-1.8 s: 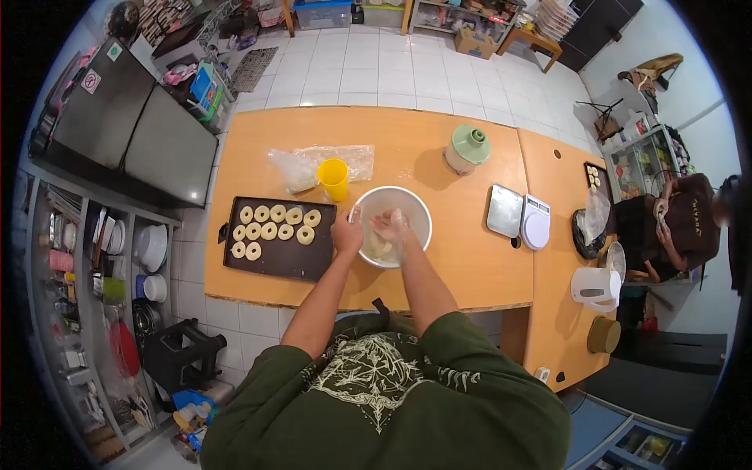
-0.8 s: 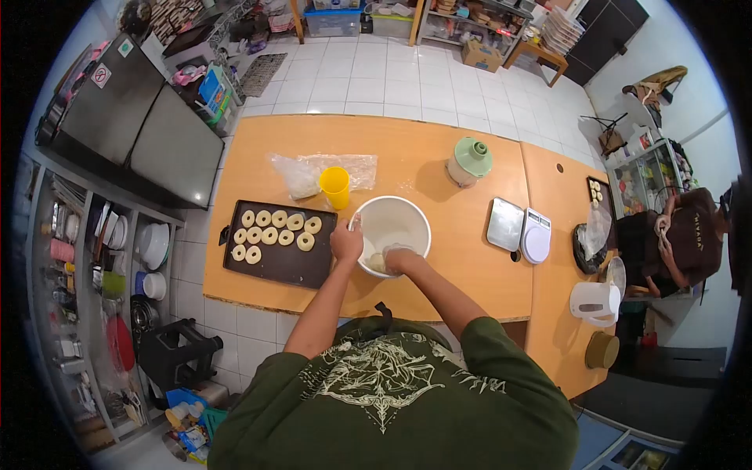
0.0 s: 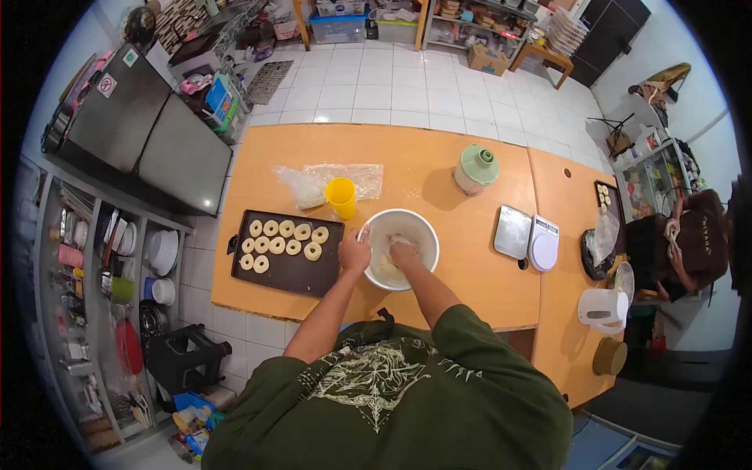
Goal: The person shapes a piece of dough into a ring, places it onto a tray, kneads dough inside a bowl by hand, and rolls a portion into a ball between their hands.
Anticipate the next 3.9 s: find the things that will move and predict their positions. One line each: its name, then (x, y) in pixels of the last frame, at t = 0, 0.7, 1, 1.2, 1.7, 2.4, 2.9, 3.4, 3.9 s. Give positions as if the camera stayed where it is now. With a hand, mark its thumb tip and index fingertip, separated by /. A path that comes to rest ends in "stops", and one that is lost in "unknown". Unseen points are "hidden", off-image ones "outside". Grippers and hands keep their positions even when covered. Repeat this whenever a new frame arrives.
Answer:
lump of pale dough: (392, 258) (393, 256) (396, 247) (395, 240) (395, 245) (392, 261) (395, 243) (396, 240) (396, 253)
right hand: (392, 248)/(392, 244) (376, 265)/(397, 244) (381, 248)/(387, 235) (388, 239)/(395, 231) (393, 244)/(398, 239) (394, 262)/(390, 247) (382, 238)/(389, 231) (385, 243)/(389, 240) (392, 252)/(396, 237)

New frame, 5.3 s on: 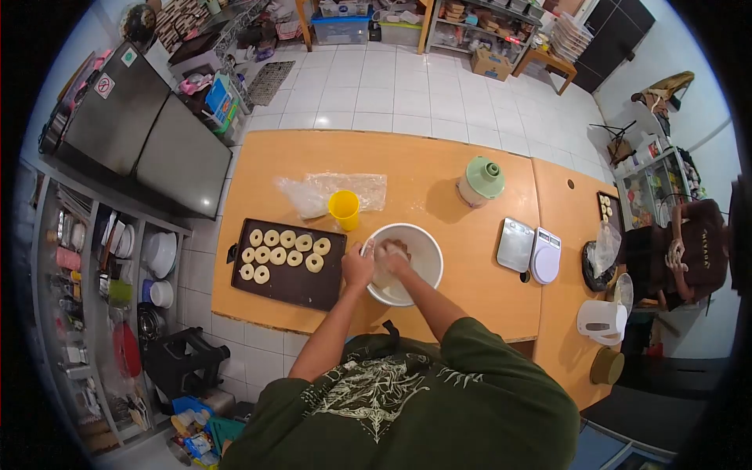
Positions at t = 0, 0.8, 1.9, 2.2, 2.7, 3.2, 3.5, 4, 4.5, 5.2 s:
right hand: (379, 249)/(385, 244) (379, 283)/(381, 278) (401, 249)/(402, 246) (399, 268)/(401, 262) (381, 284)/(384, 282) (381, 260)/(382, 266) (383, 256)/(384, 266) (380, 249)/(379, 256) (378, 248)/(379, 257) (369, 272)/(371, 270)

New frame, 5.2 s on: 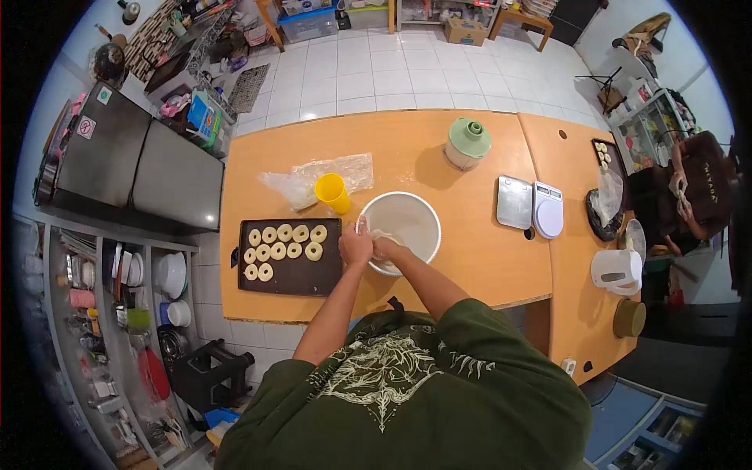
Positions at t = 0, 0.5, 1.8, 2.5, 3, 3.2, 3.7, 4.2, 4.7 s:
lump of pale dough: (381, 242) (385, 246) (388, 245) (384, 243) (391, 235) (394, 233) (386, 224) (388, 229) (399, 239)
right hand: (368, 251)/(371, 250) (380, 258)/(387, 257) (390, 228)/(393, 234) (374, 248)/(385, 231) (384, 241)/(394, 218) (372, 241)/(393, 215) (383, 232)/(395, 208) (394, 236)/(395, 228) (404, 252)/(400, 219)

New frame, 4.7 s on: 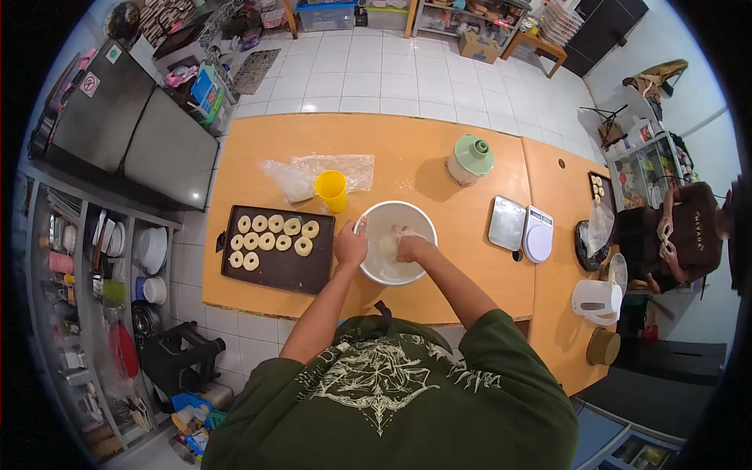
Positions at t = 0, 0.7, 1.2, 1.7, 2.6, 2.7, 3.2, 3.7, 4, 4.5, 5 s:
right hand: (396, 259)/(395, 225) (399, 235)/(404, 220) (397, 241)/(401, 228) (383, 259)/(388, 246) (371, 235)/(378, 223) (370, 234)/(377, 222) (390, 221)/(392, 217) (389, 265)/(386, 245) (395, 247)/(393, 230) (398, 258)/(395, 237) (380, 256)/(393, 233)

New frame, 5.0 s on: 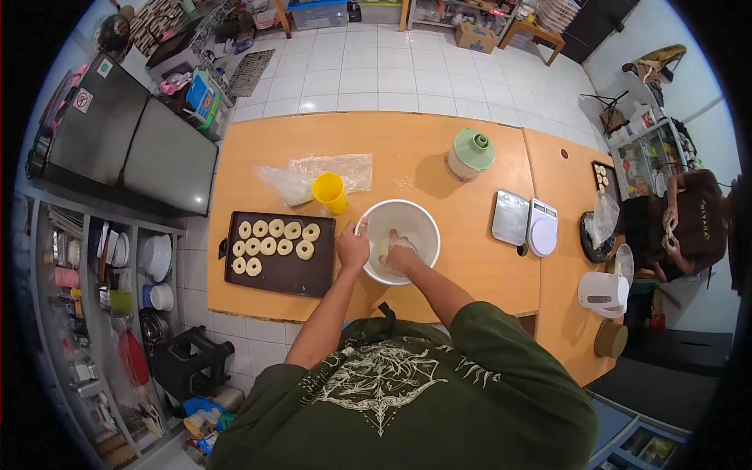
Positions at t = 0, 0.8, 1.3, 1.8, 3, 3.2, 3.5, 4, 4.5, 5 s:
left hand: (365, 218)/(358, 230) (369, 217)/(361, 229) (368, 217)/(360, 229) (371, 218)/(360, 227) (395, 257)/(391, 234) (395, 253)/(394, 234) (393, 250)/(393, 235) stops
right hand: (382, 257)/(394, 233) (380, 253)/(394, 222) (405, 257)/(404, 251) (390, 255)/(393, 240) (397, 243)/(399, 235) (395, 243)/(399, 239) (398, 243)/(400, 237) (397, 241)/(400, 240) (400, 239)/(404, 242) (403, 247)/(403, 241)

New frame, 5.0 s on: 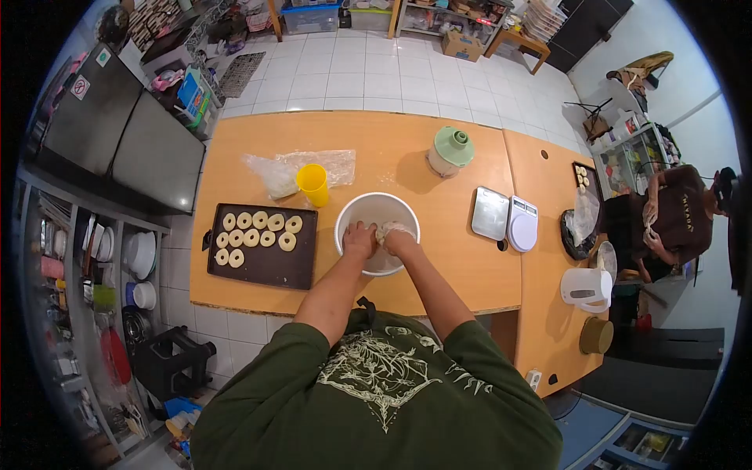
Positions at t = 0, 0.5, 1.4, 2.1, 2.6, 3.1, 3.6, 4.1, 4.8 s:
right hand: (383, 239)/(384, 233) (385, 241)/(385, 236) (380, 240)/(383, 239) (393, 205)/(387, 210) (381, 228)/(387, 215) (374, 234)/(383, 234) (374, 236)/(381, 238) (381, 214)/(380, 219) (382, 243)/(384, 243)

